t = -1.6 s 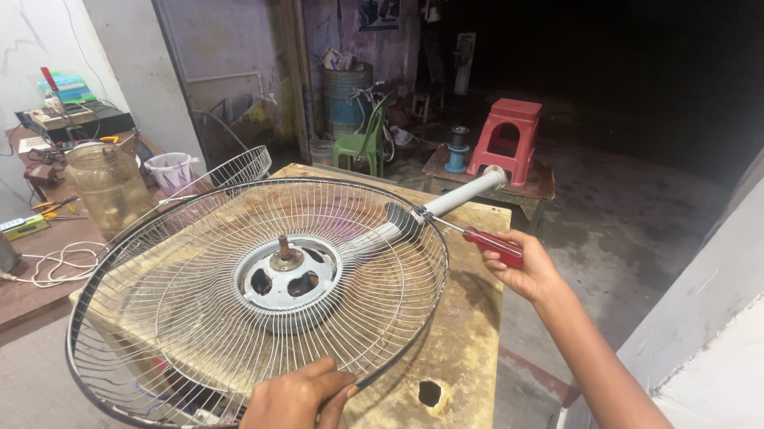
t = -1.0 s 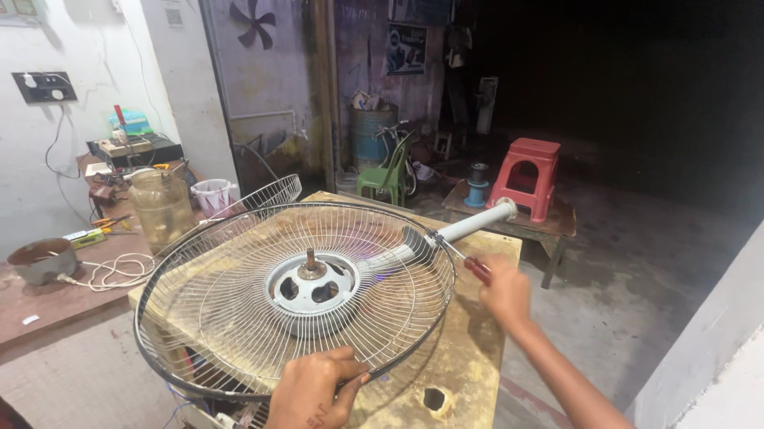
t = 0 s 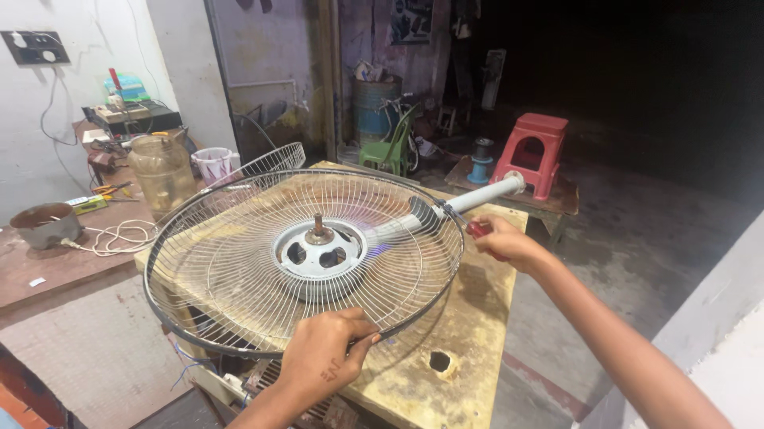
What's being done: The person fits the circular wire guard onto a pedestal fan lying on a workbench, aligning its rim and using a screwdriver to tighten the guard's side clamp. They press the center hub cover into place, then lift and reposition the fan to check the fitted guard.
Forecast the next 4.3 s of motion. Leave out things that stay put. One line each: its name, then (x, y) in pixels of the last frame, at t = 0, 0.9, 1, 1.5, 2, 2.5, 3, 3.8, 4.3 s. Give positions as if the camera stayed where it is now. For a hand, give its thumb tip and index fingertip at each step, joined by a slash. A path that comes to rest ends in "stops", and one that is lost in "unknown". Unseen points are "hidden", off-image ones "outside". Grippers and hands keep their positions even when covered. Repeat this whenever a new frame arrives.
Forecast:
pedestal fan with round wire guard: (318, 250) (322, 245) (321, 247) (323, 240) (324, 247) (325, 245) (322, 245) (323, 242) (335, 247)
left hand: (372, 340)/(377, 330) (374, 333)/(381, 322) (375, 334)/(381, 326) (376, 330)/(382, 321) (379, 333)/(380, 327) (367, 345)/(379, 314) (360, 341)/(383, 315) (369, 336)/(388, 322) (388, 342)/(390, 337)
right hand: (480, 245)/(472, 228) (477, 248)/(477, 221) (476, 246)/(470, 235) (483, 222)/(474, 225) (486, 236)/(480, 218) (481, 221)/(469, 230) (475, 236)/(474, 227) (478, 227)/(476, 241) (500, 247)/(489, 227)

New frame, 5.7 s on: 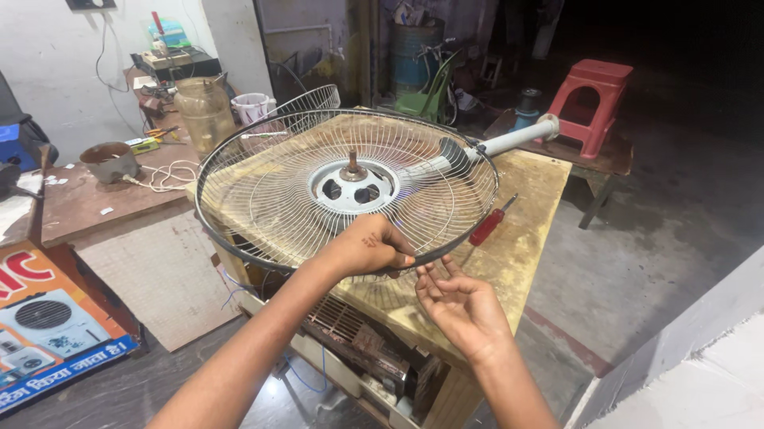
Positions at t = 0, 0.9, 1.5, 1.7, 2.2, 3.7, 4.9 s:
red-handled screwdriver: (491, 223) (491, 223) (491, 223) (491, 223) (491, 223) (494, 223) (439, 316)
pedestal fan with round wire guard: (352, 186) (350, 188) (348, 184) (346, 183) (334, 190) (348, 184) (348, 182)
left hand: (408, 261)/(414, 254) (409, 254)/(410, 250) (399, 269)/(402, 248) (390, 257)/(402, 236) (371, 242)/(385, 224) (374, 265)/(385, 255) (379, 259)/(381, 261)
right hand: (441, 283)/(441, 257) (434, 282)/(429, 259) (429, 257)/(427, 254) (427, 253)/(424, 253) (409, 250)/(410, 229) (486, 220)/(509, 214) (431, 334)/(438, 319)

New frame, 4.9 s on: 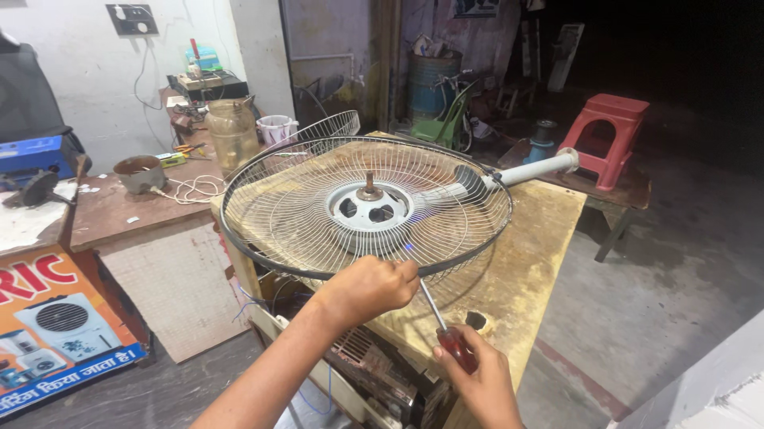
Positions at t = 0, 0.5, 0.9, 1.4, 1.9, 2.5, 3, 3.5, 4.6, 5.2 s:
red-handled screwdriver: (448, 336) (417, 337) (419, 335) (416, 340) (415, 339) (414, 329) (406, 328) (406, 325) (398, 322) (391, 329)
pedestal fan with round wire guard: (369, 205) (371, 204) (369, 202) (372, 200) (373, 198) (374, 197) (362, 202) (361, 203) (365, 196) (357, 193)
left hand: (394, 277)/(395, 279) (401, 276)/(399, 277) (406, 285)/(402, 273) (415, 269)/(412, 262) (417, 262)/(410, 264) (417, 255)/(408, 258) (390, 264)/(385, 268) (389, 261)/(384, 258) (386, 250)/(385, 242) (383, 246)/(387, 245)
right hand: (439, 352)/(446, 338) (396, 340)/(407, 324) (402, 323)/(396, 328) (402, 318)/(398, 333) (402, 314)/(399, 333) (399, 305)/(398, 314) (387, 301)/(390, 314) (385, 301)/(389, 317) (389, 290)/(383, 316) (380, 289)/(376, 293)

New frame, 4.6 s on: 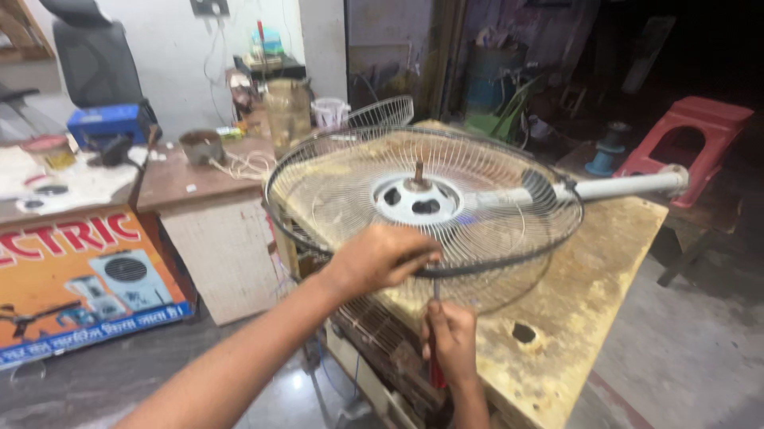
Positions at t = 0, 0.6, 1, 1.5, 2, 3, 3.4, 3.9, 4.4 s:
red-handled screwdriver: (436, 332) (427, 339) (432, 332) (455, 351) (451, 369) (525, 319) (532, 304) stops
pedestal fan with round wire guard: (418, 198) (410, 193) (412, 190) (400, 192) (385, 189) (396, 193) (410, 197) (409, 186) (480, 175)
left hand: (436, 261)/(436, 251) (433, 256)/(437, 254) (431, 259)/(433, 255) (407, 265)/(417, 251) (400, 275)/(387, 270) (419, 307)/(394, 281) (532, 274)/(525, 256) (539, 265)/(544, 252) (584, 256)/(581, 243)
right hand: (433, 302)/(423, 330) (423, 301)/(417, 304) (444, 280)/(427, 304) (447, 281)/(431, 305) (430, 305)/(421, 316) (508, 326)/(495, 312) (559, 258)/(548, 263) (557, 248)/(543, 258) (586, 242)/(584, 252)

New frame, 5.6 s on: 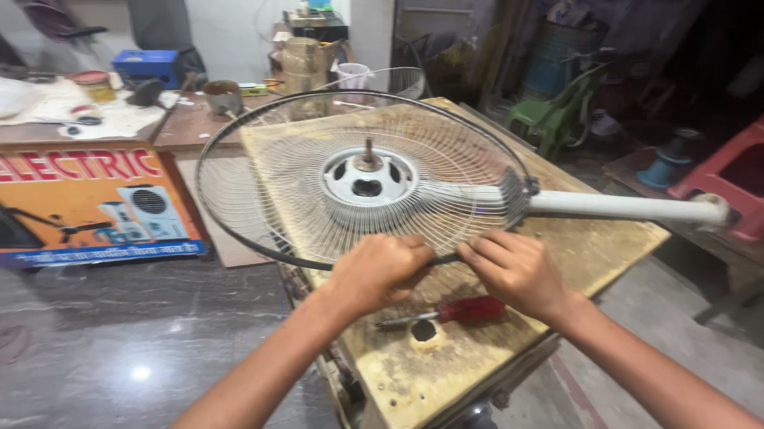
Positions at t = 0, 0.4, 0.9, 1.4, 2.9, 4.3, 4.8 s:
pedestal fan with round wire guard: (368, 178) (360, 175) (361, 163) (330, 162) (358, 181) (353, 191) (357, 196)
left hand: (428, 270)/(418, 265) (408, 271)/(414, 261) (404, 271)/(409, 255) (397, 259)/(382, 255) (347, 87)/(341, 94) (366, 89)/(359, 97) (370, 101)/(356, 104)
right hand: (473, 259)/(464, 245) (469, 263)/(459, 246) (474, 260)/(466, 242) (470, 261)/(466, 247) (390, 106)/(400, 115) (384, 101)/(386, 107) (385, 102)/(388, 105)

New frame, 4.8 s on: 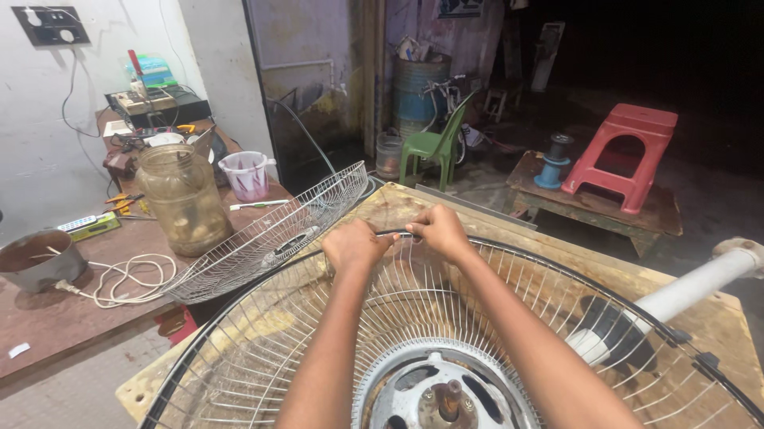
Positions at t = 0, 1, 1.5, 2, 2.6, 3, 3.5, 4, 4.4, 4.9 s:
pedestal fan with round wire guard: (444, 400) (445, 401) (442, 392) (440, 389) (430, 391) (440, 426) outside outside outside outside
left hand: (399, 239)/(371, 245) (261, 279)/(252, 289) (191, 342)/(199, 348) (188, 361)/(177, 373) (175, 379)/(171, 386) (158, 382)/(153, 382) (140, 401)/(136, 397) (155, 406)/(148, 407) outside/(159, 424) outside/(162, 418)
right hand: (408, 228)/(411, 230) (411, 232)/(419, 218) (407, 234)/(416, 218) (406, 238)/(414, 222) (387, 237)/(387, 214) outside/(246, 365) outside outside outside outside

